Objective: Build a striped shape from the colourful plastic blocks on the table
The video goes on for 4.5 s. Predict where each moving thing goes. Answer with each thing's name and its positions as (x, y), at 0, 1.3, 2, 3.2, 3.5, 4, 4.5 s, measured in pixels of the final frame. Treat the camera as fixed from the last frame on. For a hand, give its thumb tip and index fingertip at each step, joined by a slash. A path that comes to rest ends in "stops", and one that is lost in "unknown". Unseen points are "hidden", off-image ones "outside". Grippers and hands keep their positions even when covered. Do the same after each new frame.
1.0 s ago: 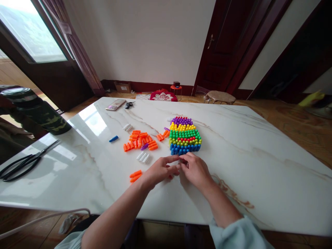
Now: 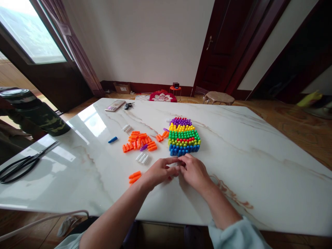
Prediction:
blue plastic block: (113, 140) (113, 140) (113, 140) (113, 140) (113, 140) (116, 138) (120, 137)
left hand: (182, 168)/(182, 161) (183, 169)/(182, 159) (182, 169)/(182, 160) (182, 168)/(178, 160) (175, 163)/(172, 158) (123, 139)/(123, 135) (122, 139)/(123, 133)
right hand: (181, 165)/(178, 161) (182, 166)/(178, 163) (182, 166)/(178, 162) (147, 158)/(150, 152) (149, 167)/(149, 168) (156, 182)/(159, 184) (179, 176)/(177, 179)

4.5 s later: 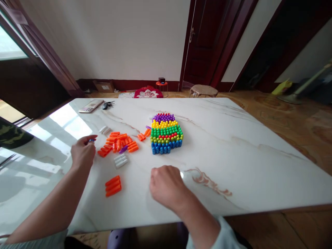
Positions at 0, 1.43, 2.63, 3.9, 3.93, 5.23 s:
blue plastic block: (92, 140) hidden hidden hidden hidden (145, 160)
purple plastic block: (123, 149) (131, 126) hidden (155, 169) (155, 169) (144, 155)
purple plastic block: (148, 127) (148, 127) hidden (173, 116) (174, 116) hidden
left hand: (95, 143)/(96, 136) (135, 125)/(137, 123) (153, 162)/(147, 169) (168, 164)/(167, 169) (168, 164)/(167, 169) (131, 144)/(151, 142)
right hand: (158, 176)/(156, 179) (158, 171)/(158, 172) (149, 166)/(145, 164) (176, 118)/(177, 118) (176, 118)/(176, 118) (146, 160)/(144, 148)

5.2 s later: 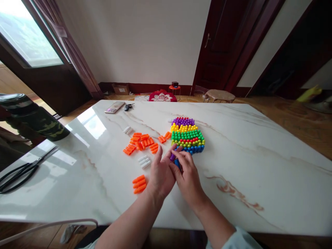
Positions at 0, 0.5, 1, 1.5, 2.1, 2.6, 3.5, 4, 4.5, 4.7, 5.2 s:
blue plastic block: (176, 163) (186, 162) (197, 160) hidden hidden (192, 163) (184, 164) (199, 153) (195, 151) stops
purple plastic block: (173, 157) (186, 155) (186, 153) (211, 134) hidden hidden hidden hidden hidden hidden hidden
left hand: (161, 146)/(178, 145) (188, 156)/(194, 152) (183, 160)/(188, 151) (193, 181)/(198, 179) (189, 177)/(193, 176) (195, 171)/(194, 160) (188, 165)/(186, 165) (186, 173)/(189, 175) (186, 172)/(188, 173) (184, 172)/(186, 172) (147, 165)/(144, 156)
right hand: (174, 162)/(172, 151) (187, 152)/(185, 154) (186, 155)/(185, 155) (209, 136)/(208, 135) (201, 121)/(201, 123) (219, 149)/(191, 149) (184, 167)/(181, 159) (200, 156)/(199, 152) (197, 156)/(197, 151) (195, 156)/(196, 159) (180, 164)/(181, 168)

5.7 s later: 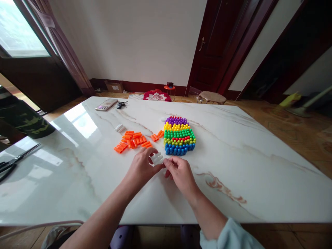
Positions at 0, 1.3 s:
row of white plastic blocks: (157, 159) (151, 168)
left hand: (162, 163)/(157, 155) (151, 149)/(143, 137)
right hand: (164, 159)/(163, 167) (158, 168)/(156, 169)

